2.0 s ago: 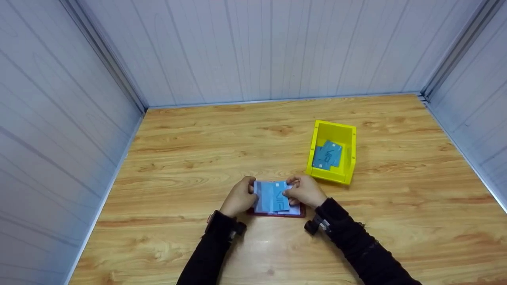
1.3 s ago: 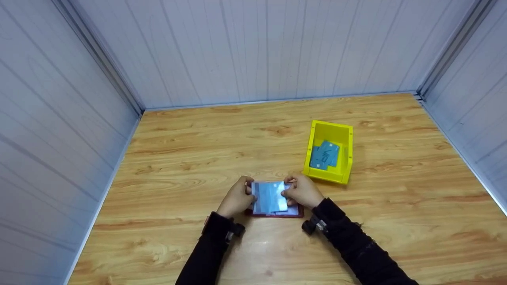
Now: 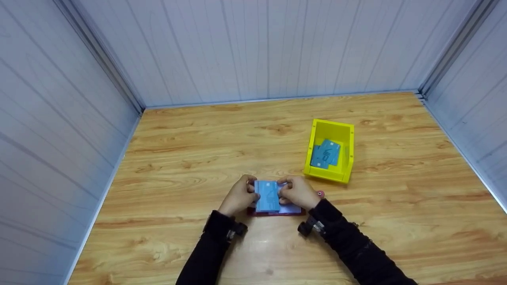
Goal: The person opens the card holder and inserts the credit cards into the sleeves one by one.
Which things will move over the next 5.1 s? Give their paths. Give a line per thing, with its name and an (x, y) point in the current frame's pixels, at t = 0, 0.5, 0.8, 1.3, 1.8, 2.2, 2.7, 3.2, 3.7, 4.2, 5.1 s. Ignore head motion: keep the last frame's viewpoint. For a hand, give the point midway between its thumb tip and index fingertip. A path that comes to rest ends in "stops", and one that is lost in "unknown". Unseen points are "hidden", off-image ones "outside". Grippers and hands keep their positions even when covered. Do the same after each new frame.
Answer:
blue VIP card: (330, 153) (330, 153) (330, 153) (330, 153) (330, 153) hidden hidden hidden (319, 150) (318, 153) (322, 137)
left hand: (255, 186) (255, 186) (252, 187) (269, 195) stops
right hand: (276, 188) (272, 188) (275, 188) (282, 187) (298, 160) (315, 135) (318, 149) (318, 149) (319, 149) (322, 147) (324, 132)

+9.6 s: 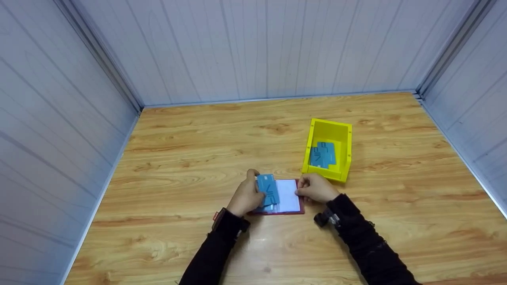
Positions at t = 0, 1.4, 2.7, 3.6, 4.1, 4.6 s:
blue VIP card: (268, 190) (280, 194) (286, 196) stops
left hand: (259, 182) (271, 186) (270, 193) stops
right hand: (295, 191) (295, 191) (296, 191) (294, 189) (298, 174) (317, 145)

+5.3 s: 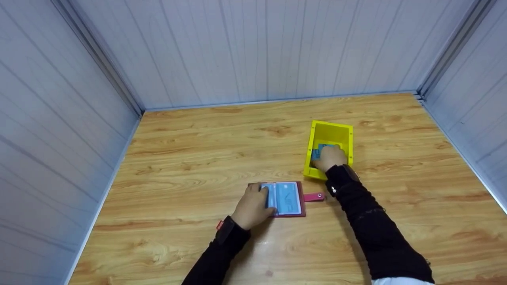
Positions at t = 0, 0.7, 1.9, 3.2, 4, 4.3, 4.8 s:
blue VIP card: (288, 198) (288, 198) (288, 198) (288, 198) (291, 196) (288, 195) (270, 196)
blue VIP card: (316, 155) (318, 154) (310, 161) (304, 189) stops
left hand: (269, 198) (269, 198) (269, 197) (284, 198) (293, 196) (287, 195) (266, 184)
right hand: (317, 160) (316, 161) (313, 153) (306, 183) stops

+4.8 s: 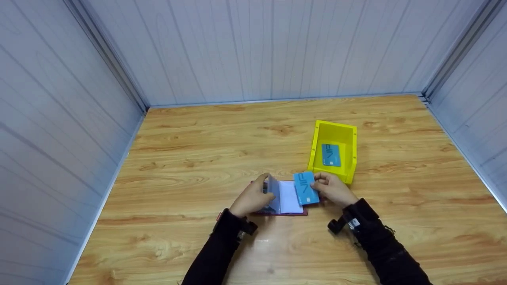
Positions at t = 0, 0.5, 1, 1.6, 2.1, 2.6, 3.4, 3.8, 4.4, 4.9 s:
blue VIP card: (307, 188) (301, 188) (288, 195) (284, 194) (276, 195) (271, 196) (269, 197) (269, 196) (273, 197) (274, 196)
left hand: (268, 182) (258, 192) (257, 186) (257, 186) (258, 186) (259, 187) (261, 186) (262, 189) (274, 196) (275, 197)
right hand: (308, 181) (305, 181) (292, 185) (287, 186) (281, 187) (276, 189) (274, 188) (274, 189) (282, 183) (304, 155)

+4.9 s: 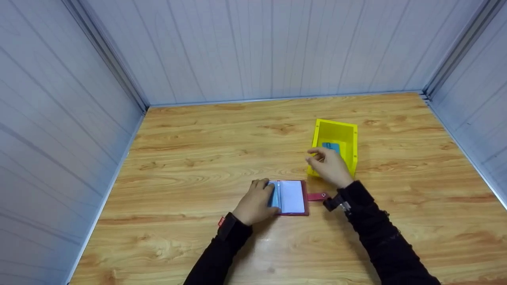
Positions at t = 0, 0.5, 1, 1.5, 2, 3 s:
blue VIP card: (331, 148) (331, 148) (331, 148) (325, 147) (322, 149) (320, 154)
right hand: (304, 154) (318, 145) (320, 152) (325, 155) stops

